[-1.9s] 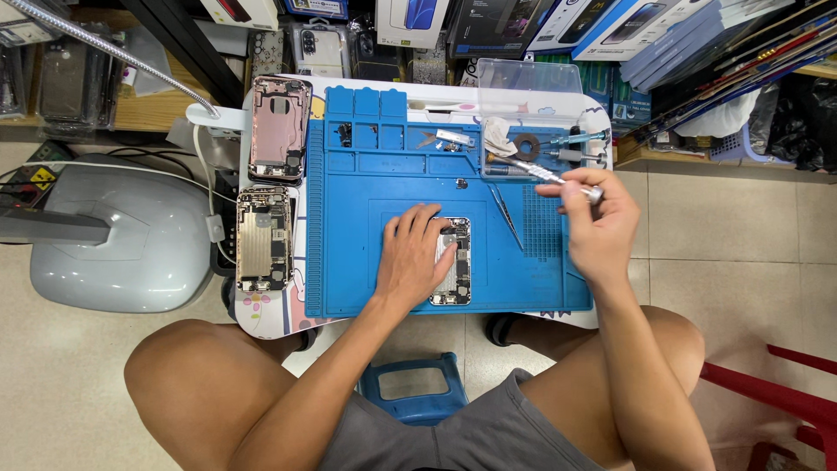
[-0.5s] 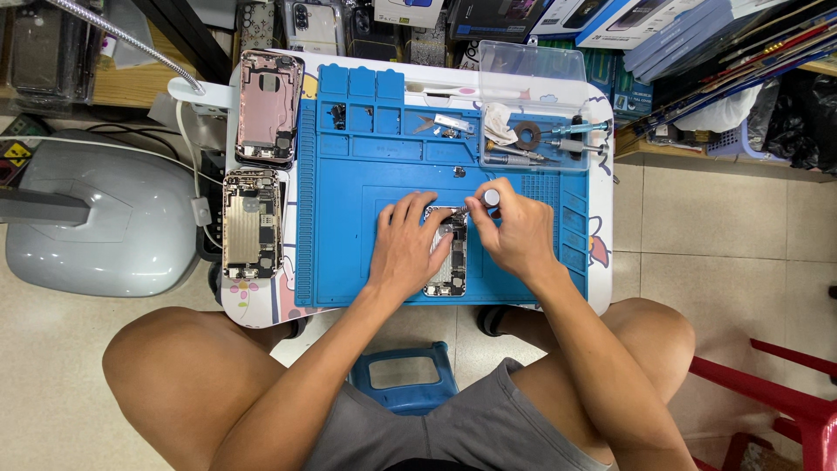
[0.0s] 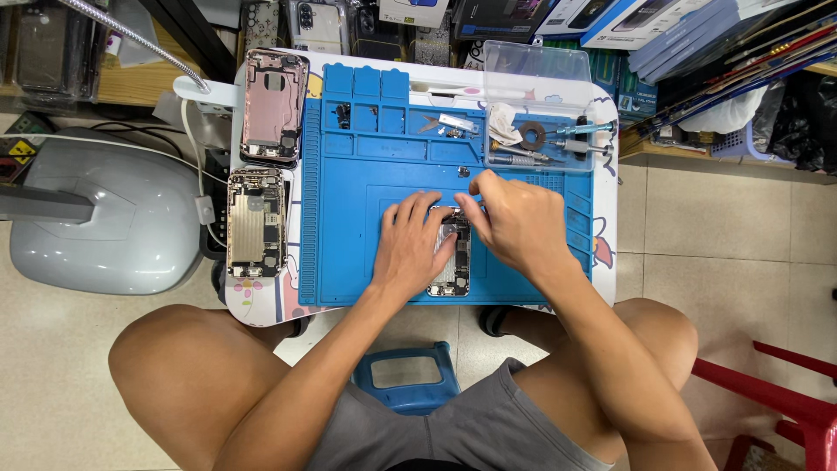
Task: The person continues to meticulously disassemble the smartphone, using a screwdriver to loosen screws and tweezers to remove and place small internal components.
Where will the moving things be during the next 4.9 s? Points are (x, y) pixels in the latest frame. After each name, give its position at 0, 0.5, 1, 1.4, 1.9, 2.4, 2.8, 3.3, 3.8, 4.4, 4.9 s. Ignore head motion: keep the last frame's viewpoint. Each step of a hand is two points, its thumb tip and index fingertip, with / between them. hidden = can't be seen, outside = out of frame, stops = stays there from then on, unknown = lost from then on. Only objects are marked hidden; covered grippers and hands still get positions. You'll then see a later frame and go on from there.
silver precision screwdriver: hidden hidden hidden (472, 211) hidden hidden hidden hidden (483, 213) (493, 211) (490, 214)
right hand: (466, 192)/(477, 192) (472, 195)/(463, 182) (472, 194)/(471, 184) (481, 194)/(472, 189) (476, 195)/(470, 190) (476, 197)/(469, 194) (477, 199)/(469, 195) (474, 200)/(469, 194) (477, 204)/(471, 197) (494, 198)/(494, 193) (490, 203)/(492, 198)

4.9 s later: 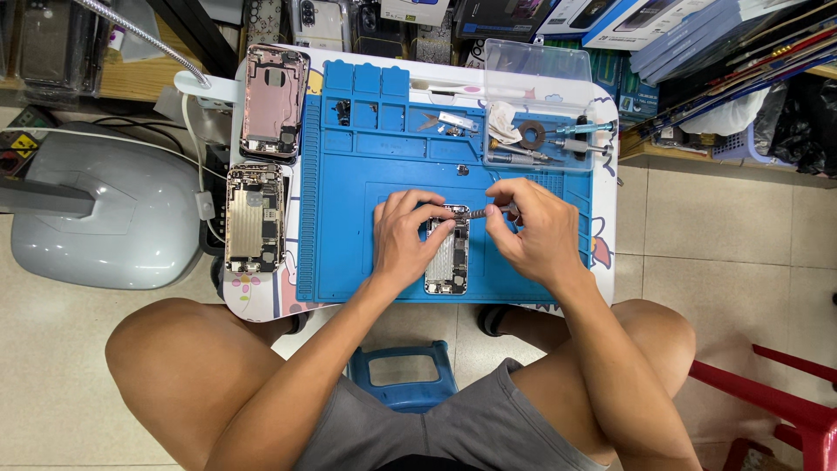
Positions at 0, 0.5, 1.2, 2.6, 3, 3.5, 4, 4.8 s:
silver precision screwdriver: (487, 212) (572, 145) (585, 117) stops
curved metal tweezers: hidden (508, 206) (508, 206) (508, 207) (518, 214) (519, 221) (511, 224) (510, 225)
left hand: (453, 225)/(451, 222) (450, 222)/(448, 221) (451, 221)/(449, 219) (443, 207)/(446, 206) (447, 208)/(448, 206) (449, 210)/(450, 208) (450, 211)/(452, 209) (455, 215)/(454, 213)
right hand: (487, 202)/(490, 197) (578, 148)/(581, 140) (597, 117)/(588, 110) (504, 223)/(492, 221) (513, 202)/(516, 200) (483, 212)/(483, 208) (479, 214)/(476, 212) (476, 217)/(474, 213)

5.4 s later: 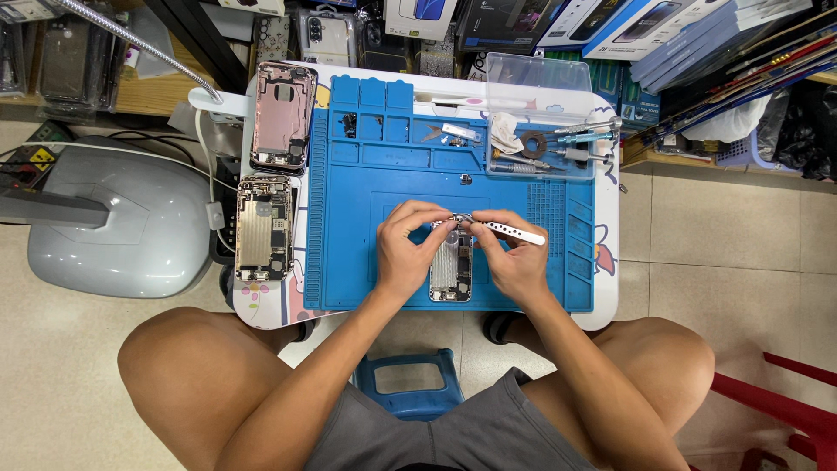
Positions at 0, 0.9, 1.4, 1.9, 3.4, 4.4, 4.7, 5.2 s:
curved metal tweezers: (504, 229) (496, 228) (499, 209) (484, 193) (489, 193) (504, 213) stops
left hand: (454, 219)/(453, 215) (449, 217)/(448, 215) (446, 233)/(437, 205) (446, 247)/(441, 226) (447, 246)/(441, 226) (448, 244)/(445, 227) stops
right hand: (470, 223)/(470, 214) (469, 220)/(466, 215) (470, 200)/(470, 196) (459, 186)/(458, 183) (466, 186)/(466, 181) (499, 229)/(496, 210) (522, 223)/(517, 197) (612, 159)/(612, 152)

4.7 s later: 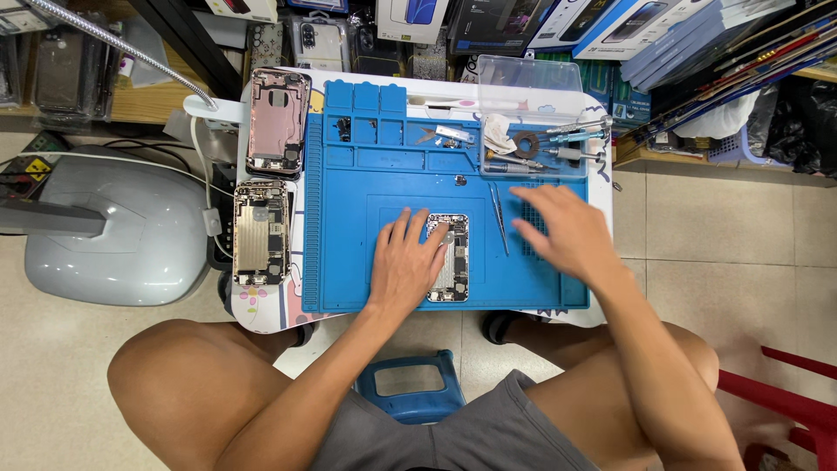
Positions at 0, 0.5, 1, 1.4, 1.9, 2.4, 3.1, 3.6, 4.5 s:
blue precision screwdriver: (575, 136) (575, 136) (575, 136) (578, 131) (507, 180) (465, 199) (454, 199) (446, 204) hidden
right hand: (517, 221)/(512, 196) (604, 157)/(604, 150) (606, 124)/(611, 138) (609, 118)/(605, 128) (523, 166)/(527, 166) (460, 195)/(472, 192) (454, 196)/(463, 202) (444, 201)/(436, 186) (451, 204)/(448, 201)

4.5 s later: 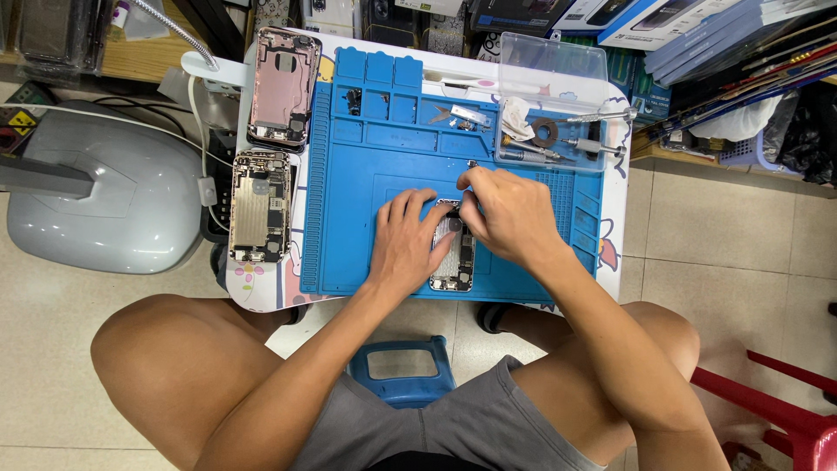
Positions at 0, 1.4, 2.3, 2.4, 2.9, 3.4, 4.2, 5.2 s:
blue precision screwdriver: hidden hidden hidden hidden (488, 200) (494, 196) (498, 187) hidden
right hand: (466, 190)/(462, 186) (462, 194)/(459, 189) (463, 200)/(465, 189) (469, 197)/(465, 189) (474, 205)/(476, 192) (483, 197)/(489, 187) (498, 185)/(500, 181) (485, 194)/(470, 196)

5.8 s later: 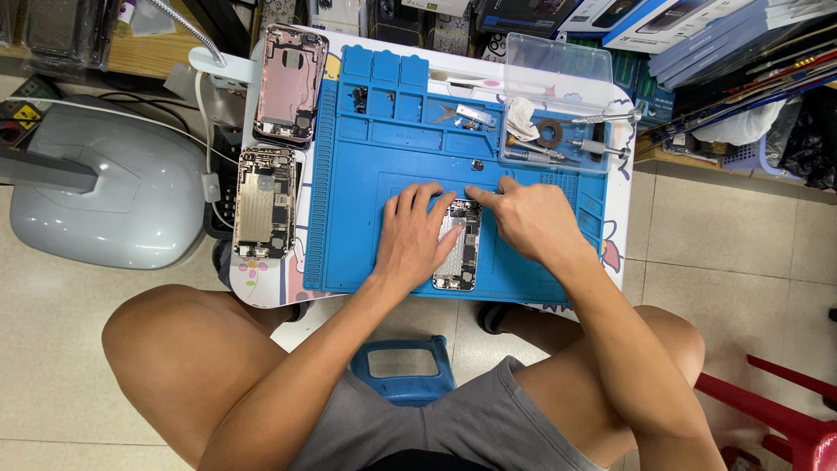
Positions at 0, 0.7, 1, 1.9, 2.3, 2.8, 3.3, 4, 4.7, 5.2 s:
blue precision screwdriver: hidden (496, 196) (501, 193) (506, 179) (483, 195) (478, 195) (474, 201) hidden hidden hidden
left hand: (458, 229)/(452, 197) (457, 233)/(450, 199) (457, 240)/(454, 210) stops
right hand: (497, 200)/(471, 193) (499, 205)/(496, 190) (497, 194)/(489, 185) (490, 178)/(497, 178) (464, 197)/(470, 197) (462, 197)/(467, 198) (455, 200)/(461, 196) (460, 186)/(455, 176) stops

